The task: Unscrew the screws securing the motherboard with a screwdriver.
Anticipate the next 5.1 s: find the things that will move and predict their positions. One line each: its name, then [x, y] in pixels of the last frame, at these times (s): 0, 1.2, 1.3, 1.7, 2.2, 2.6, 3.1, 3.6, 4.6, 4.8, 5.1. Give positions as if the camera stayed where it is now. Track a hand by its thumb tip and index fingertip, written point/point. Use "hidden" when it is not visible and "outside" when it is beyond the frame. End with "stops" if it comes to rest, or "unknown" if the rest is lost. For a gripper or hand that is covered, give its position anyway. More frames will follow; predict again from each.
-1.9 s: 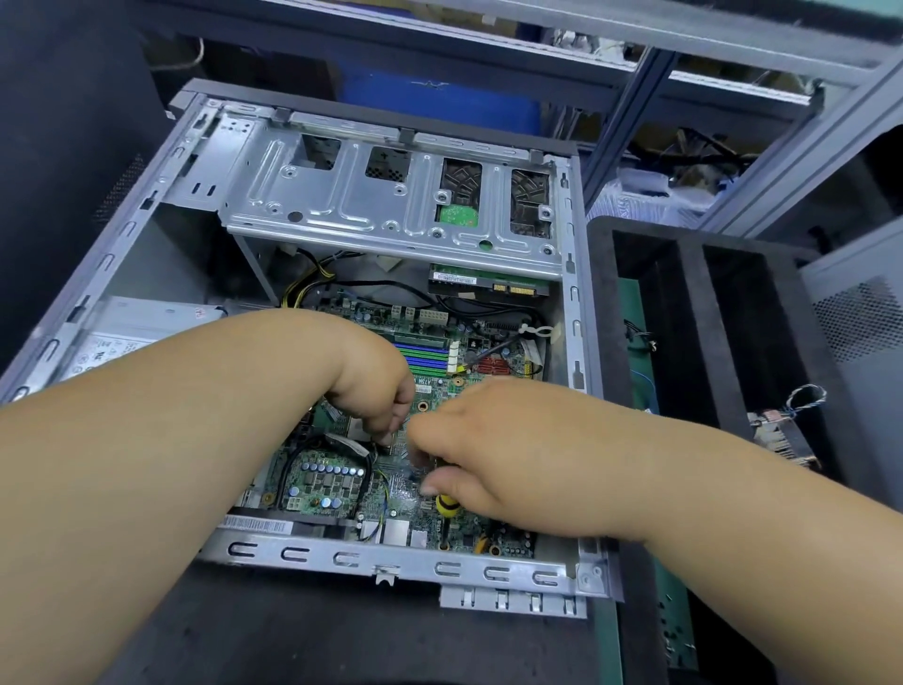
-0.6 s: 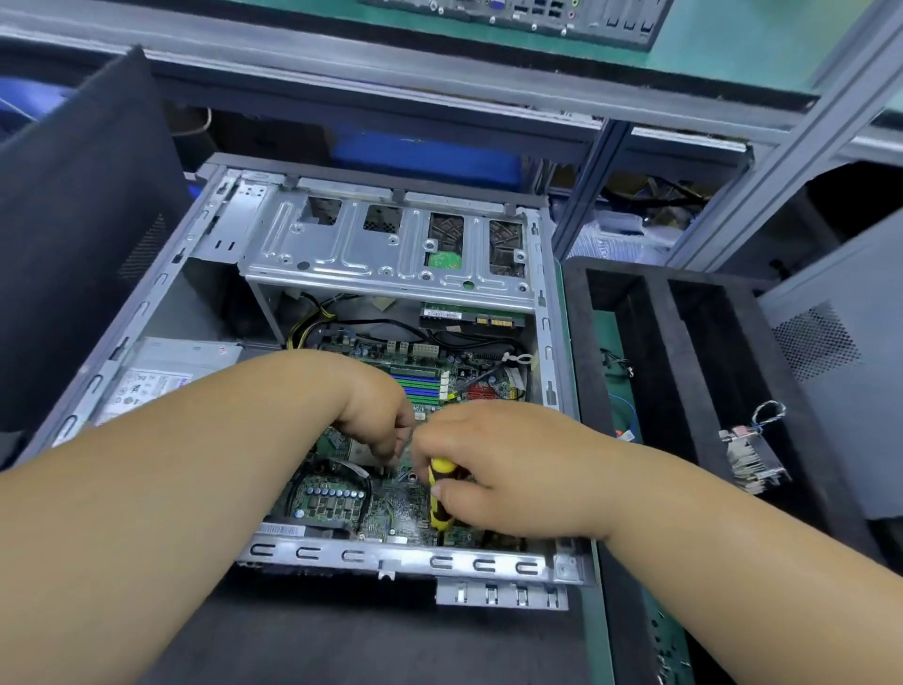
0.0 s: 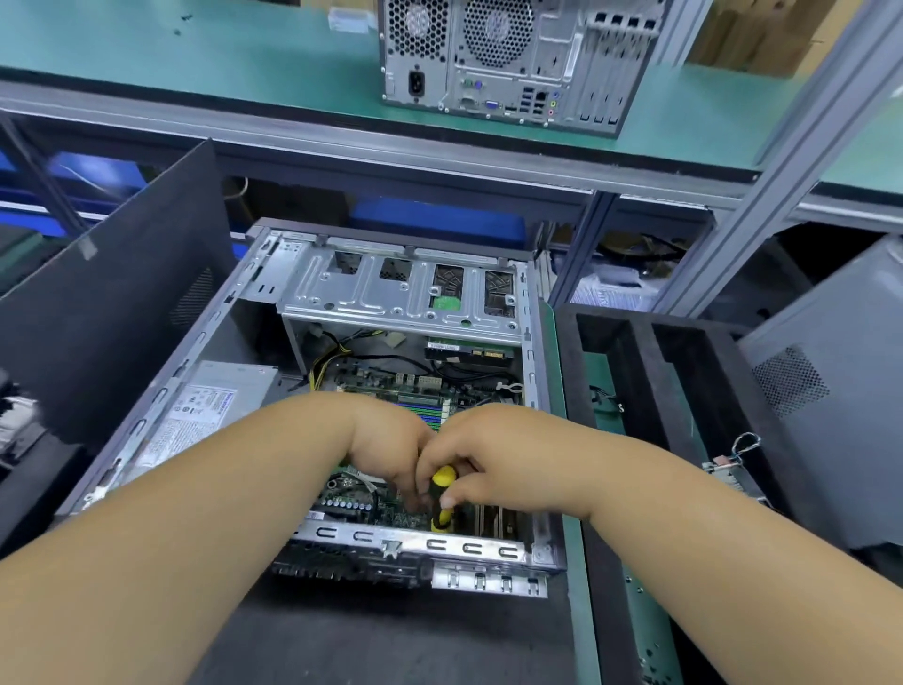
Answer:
yellow and black screwdriver: [442, 511] [454, 510] [457, 515] [463, 518] [464, 517] [461, 517] [460, 513] [455, 508] [444, 502] stops
left hand: [420, 504]/[436, 492] [441, 513]/[454, 508] [440, 508]/[449, 511] [450, 519]/[460, 512] [458, 522]/[475, 519] [452, 520]/[462, 514] [445, 521]/[451, 514] [432, 519]/[446, 512] [405, 518]/[411, 517] [406, 522]/[415, 526] [408, 520]/[430, 530]
right hand: [439, 502]/[416, 488] [454, 501]/[439, 484] [463, 504]/[439, 490] [452, 507]/[444, 490] [455, 504]/[458, 485] [482, 511]/[439, 503] [473, 501]/[439, 495] [468, 489]/[447, 482] [421, 486]/[443, 467] [429, 485]/[432, 473] [432, 484]/[441, 474]

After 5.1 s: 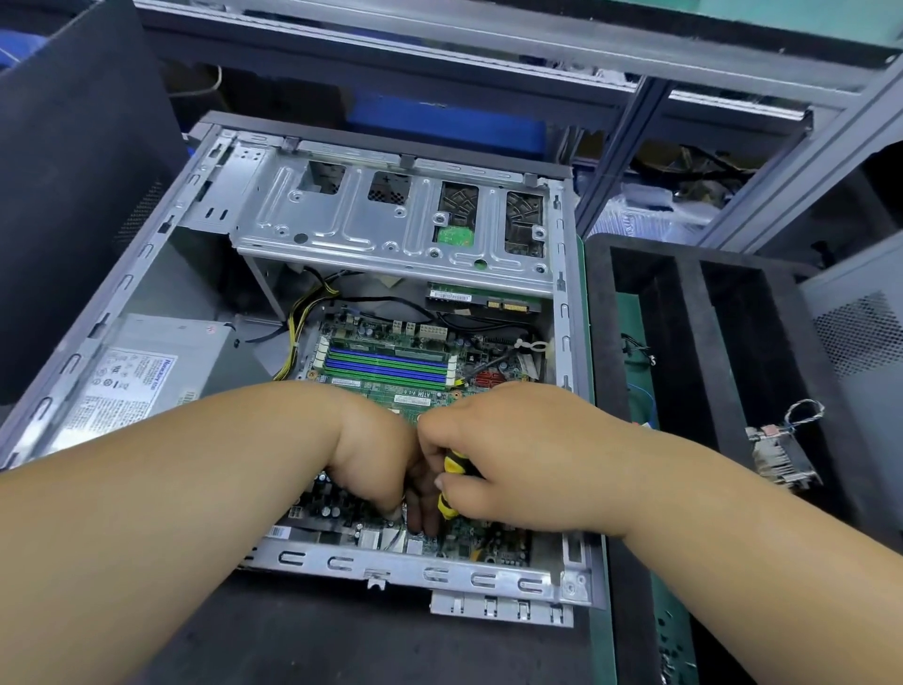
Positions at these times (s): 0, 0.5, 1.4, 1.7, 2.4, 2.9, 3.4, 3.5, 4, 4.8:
yellow and black screwdriver: [449, 500] [448, 499] [453, 513] [445, 522] [447, 528] [449, 524] [449, 514] [450, 516] [454, 506] [545, 405]
left hand: [405, 504]/[431, 511] [411, 508]/[436, 509] [405, 518]/[429, 516] [404, 520]/[416, 505] [412, 524]/[425, 519] unknown
right hand: [432, 484]/[445, 473] [430, 487]/[439, 473] [434, 490]/[437, 464] [403, 499]/[434, 483] [412, 488]/[411, 459] [445, 486]/[452, 478] [443, 475]/[443, 459] [444, 475]/[443, 462] [451, 473]/[451, 460] [579, 369]/[586, 382]

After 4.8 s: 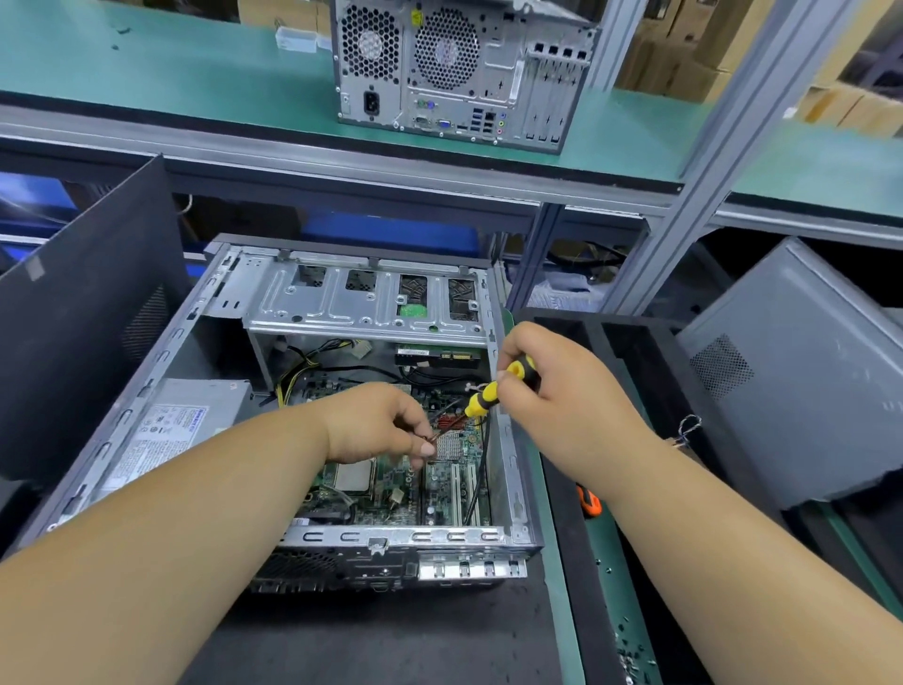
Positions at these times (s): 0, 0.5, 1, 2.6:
yellow and black screwdriver: [483, 400] [712, 349] [682, 363] [470, 495]
left hand: [434, 448]/[429, 456] [660, 457]/[601, 463] [573, 408]/[576, 411] [429, 529]/[450, 530]
right hand: [500, 375]/[504, 380] [761, 344]/[757, 349] [724, 356]/[723, 357] [452, 481]/[452, 474]

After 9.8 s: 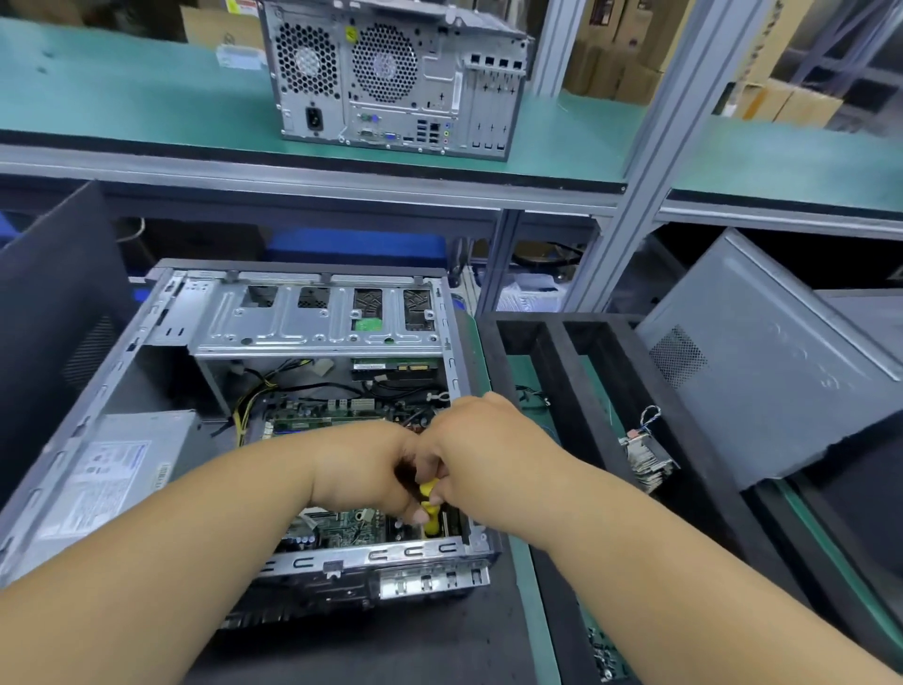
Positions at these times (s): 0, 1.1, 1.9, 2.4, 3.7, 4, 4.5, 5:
yellow and black screwdriver: [430, 514] [439, 509] [436, 517] [440, 503] [439, 510] [443, 497] [438, 500] [426, 503]
left hand: [433, 519]/[434, 503] [438, 530]/[438, 511] [434, 529]/[440, 516] [441, 529]/[441, 512] [421, 524]/[434, 522] [433, 533]/[439, 523] [442, 529]/[443, 510] [420, 530]/[431, 516]
right hand: [422, 481]/[410, 474] [417, 486]/[427, 473] [414, 486]/[426, 482] [420, 483]/[430, 471] [417, 492]/[431, 483] [429, 485]/[420, 467] [425, 480]/[421, 460] [407, 487]/[418, 468]

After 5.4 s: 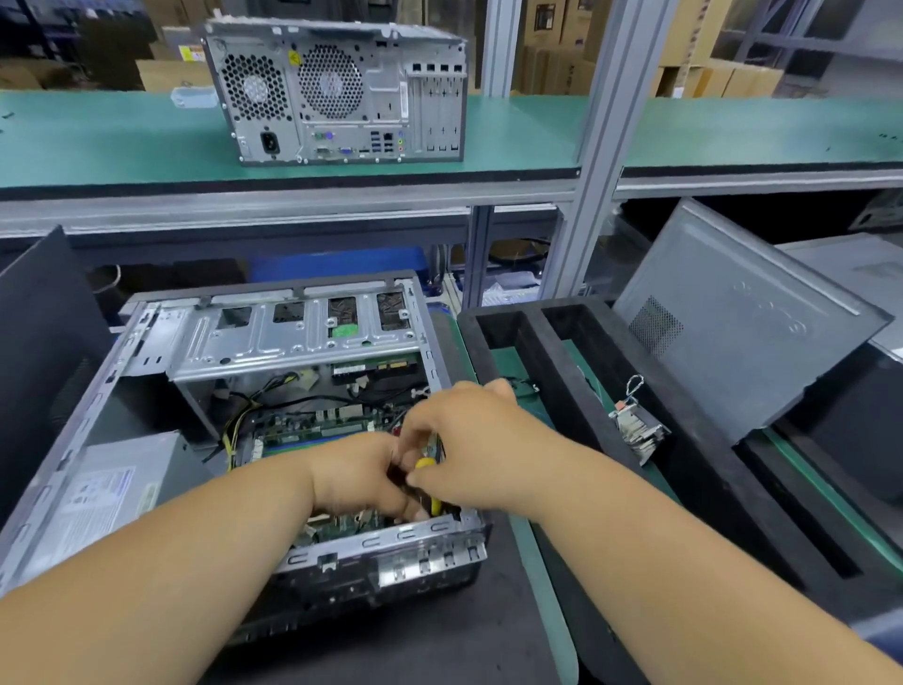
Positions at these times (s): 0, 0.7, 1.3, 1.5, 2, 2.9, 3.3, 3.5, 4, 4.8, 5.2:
yellow and black screwdriver: [430, 486] [432, 486] [418, 503] [419, 505] [419, 501] [418, 504] [416, 494] [412, 469] [402, 420] [664, 375] [667, 389]
left hand: [424, 522]/[425, 510] [426, 514]/[436, 503] [392, 480]/[401, 476] [399, 481]/[399, 478] [396, 494]/[389, 502] [394, 516]/[402, 524] [396, 550]/[429, 555] [392, 535]/[406, 525] [376, 505]/[390, 507] [613, 435]/[623, 441] [647, 469]/[635, 437]
right hand: [405, 468]/[397, 451] [396, 484]/[412, 466] [387, 491]/[413, 473] [400, 488]/[397, 470] [400, 483]/[400, 470] [400, 484]/[411, 479] [398, 475]/[409, 472] [399, 449]/[408, 447] [401, 402]/[408, 403] [702, 366]/[694, 373] [714, 389]/[681, 384]

